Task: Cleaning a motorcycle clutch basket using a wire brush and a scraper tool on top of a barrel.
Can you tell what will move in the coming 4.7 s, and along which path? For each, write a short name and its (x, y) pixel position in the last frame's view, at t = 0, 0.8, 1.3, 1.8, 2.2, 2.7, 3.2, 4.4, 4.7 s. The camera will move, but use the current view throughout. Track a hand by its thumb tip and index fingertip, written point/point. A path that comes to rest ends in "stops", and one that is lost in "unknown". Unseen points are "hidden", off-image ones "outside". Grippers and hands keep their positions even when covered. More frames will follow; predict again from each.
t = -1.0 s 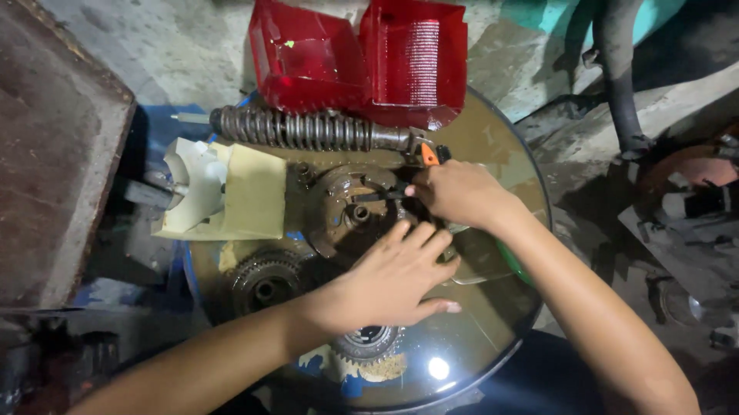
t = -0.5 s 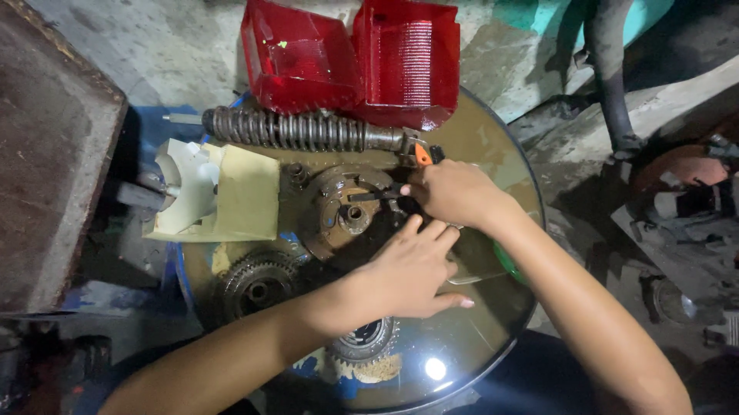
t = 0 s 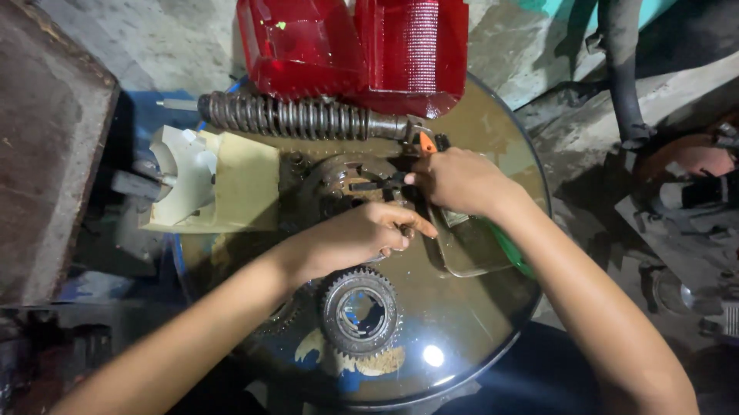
small black wire brush: (385, 184) (385, 184) (391, 179) (381, 184) (381, 185) (387, 188) (375, 184) stops
left hand: (405, 246)/(425, 236) (459, 270)/(462, 272) (417, 222)/(437, 230) (335, 200)/(336, 214) (329, 218)/(339, 205) (322, 183)/(322, 189) (319, 195)/(335, 172) stops
right hand: (411, 184)/(411, 180) (413, 180)/(419, 187) (425, 195)/(422, 187) (411, 178)/(419, 185) (411, 182)/(422, 184) (413, 191)/(426, 192) (395, 185)/(405, 191) (387, 189)/(408, 203) (391, 180)/(409, 191)

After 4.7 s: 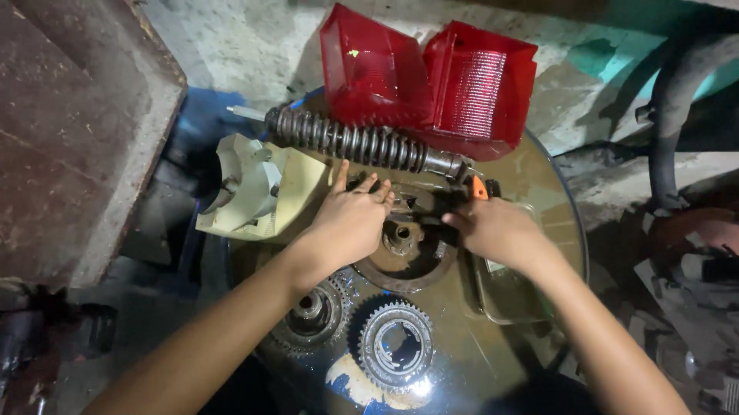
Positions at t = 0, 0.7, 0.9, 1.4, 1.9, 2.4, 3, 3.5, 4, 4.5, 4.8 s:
small black wire brush: (423, 219) (426, 213) (419, 222) (419, 217) (425, 217) (435, 219) (445, 241) (437, 232) (439, 228) (442, 225) (434, 219)
left hand: (370, 220)/(389, 199) (365, 223)/(389, 199) (367, 225)/(390, 200) (367, 225)/(390, 199) (364, 226)/(390, 200) (378, 222)/(394, 201) (377, 212)/(412, 182) (378, 211)/(393, 186) (369, 222)/(376, 192) stops
right hand: (445, 217)/(457, 228) (450, 215)/(461, 226) (446, 222)/(454, 232) (442, 222)/(451, 230) (448, 219)/(459, 229) (480, 262)/(456, 233) (493, 308)/(488, 309) (468, 288)/(446, 241) (470, 284)/(454, 247) (469, 254)/(449, 233) (451, 244)/(439, 236)

